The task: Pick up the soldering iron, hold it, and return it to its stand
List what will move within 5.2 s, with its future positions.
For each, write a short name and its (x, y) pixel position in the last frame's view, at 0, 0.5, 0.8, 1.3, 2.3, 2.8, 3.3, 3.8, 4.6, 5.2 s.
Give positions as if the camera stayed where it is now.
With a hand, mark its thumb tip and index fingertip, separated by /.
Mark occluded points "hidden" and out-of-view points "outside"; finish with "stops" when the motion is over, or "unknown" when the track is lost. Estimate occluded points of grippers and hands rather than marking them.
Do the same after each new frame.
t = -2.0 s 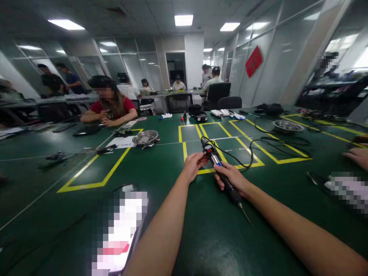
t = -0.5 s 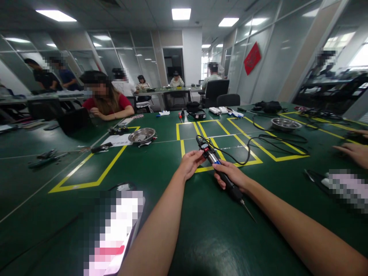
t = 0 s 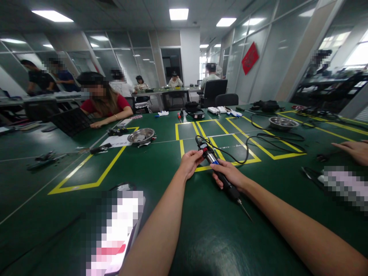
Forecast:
black corded soldering iron with blue band: (220, 173) (245, 159) (268, 139) (267, 140) (224, 170) (224, 171) stops
left hand: (202, 152)/(200, 153) (200, 152)/(200, 152) (200, 152)/(200, 152) (200, 152)/(201, 153) (205, 151)/(206, 154) stops
right hand: (212, 165)/(212, 165) (234, 151)/(236, 151) (261, 142)/(261, 138) (260, 144)/(259, 141) (217, 164)/(216, 163) (219, 165)/(217, 164) (221, 164)/(219, 164) stops

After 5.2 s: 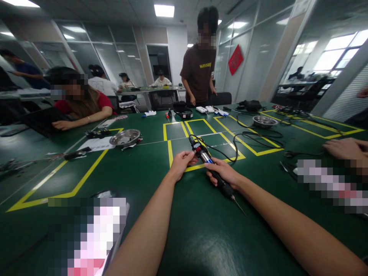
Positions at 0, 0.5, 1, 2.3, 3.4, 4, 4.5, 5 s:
black corded soldering iron with blue band: (213, 170) (253, 143) (254, 139) (214, 169) (215, 170) (214, 173) stops
right hand: (206, 165)/(207, 163) (243, 141)/(248, 141) (249, 142)/(248, 139) (207, 163)/(207, 163) (210, 163)/(207, 162) (208, 166)/(206, 166) (206, 169)/(206, 167) (205, 169)/(205, 167)

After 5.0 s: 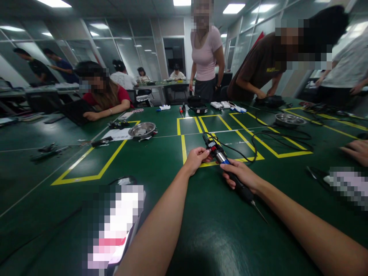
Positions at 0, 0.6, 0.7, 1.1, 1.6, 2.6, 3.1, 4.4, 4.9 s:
black corded soldering iron with blue band: (229, 170) (230, 170) (231, 169) (270, 139) (276, 139) (232, 168) (233, 167) (231, 169) (232, 170)
right hand: (223, 166)/(221, 164) (223, 165)/(221, 164) (222, 163)/(222, 162) (258, 142)/(263, 138) (271, 145)/(270, 141) (223, 162)/(223, 162) (227, 162)/(225, 160) (225, 164)/(223, 163) (225, 165)/(222, 162)

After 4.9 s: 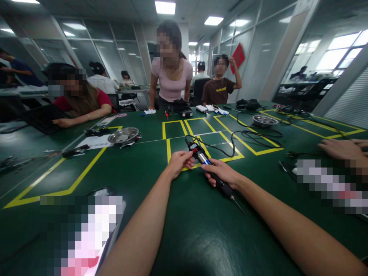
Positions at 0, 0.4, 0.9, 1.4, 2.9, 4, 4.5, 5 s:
black corded soldering iron with blue band: (212, 171) (211, 169) (255, 137) (251, 142) (211, 168) (215, 168) (255, 141) (252, 139)
right hand: (204, 167)/(203, 164) (204, 163)/(204, 163) (250, 141)/(249, 138) (243, 148)/(244, 144) (206, 163)/(205, 162) (207, 166)/(208, 164) (244, 143)/(250, 140) (248, 145)/(247, 142)

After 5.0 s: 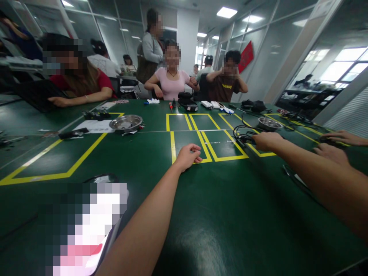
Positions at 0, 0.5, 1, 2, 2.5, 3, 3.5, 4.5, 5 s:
black corded soldering iron with blue band: (262, 140) (261, 141) (254, 144) (218, 165) (219, 164) (218, 165) (217, 165) (264, 144) (263, 144)
left hand: (202, 152)/(201, 150) (203, 152)/(201, 150) (202, 151)/(201, 151) (197, 143)/(198, 147) (199, 144)/(198, 149) (199, 145)/(198, 150) (199, 145)/(197, 149) (200, 151)/(198, 149) (201, 151)/(199, 150)
right hand: (257, 146)/(256, 143) (256, 147)/(254, 143) (243, 145)/(246, 142) (212, 159)/(209, 158) (213, 158)/(210, 157) (212, 160)/(211, 160) (210, 161)/(208, 159) (253, 143)/(259, 142) (256, 150)/(254, 144)

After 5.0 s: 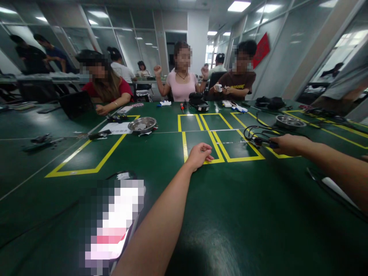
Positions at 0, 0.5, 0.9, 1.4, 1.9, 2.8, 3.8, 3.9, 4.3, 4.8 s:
black corded soldering iron with blue band: (281, 144) (260, 151) (224, 163) (227, 164) (229, 164) (230, 164) (231, 163) (234, 161) (274, 152) (281, 142)
left hand: (212, 151)/(211, 150) (211, 148)/(210, 149) (207, 143)/(207, 147) (208, 144)/(209, 148) (209, 146)/(210, 148) (211, 145)/(208, 148) (216, 147)/(211, 148) stops
right hand: (273, 151)/(270, 144) (247, 150)/(252, 151) (217, 157)/(216, 157) (221, 158)/(219, 157) (224, 158)/(220, 157) (224, 160)/(222, 158) (225, 158)/(223, 157) (228, 155)/(227, 156) (262, 149)/(267, 149) (271, 145)/(274, 142)

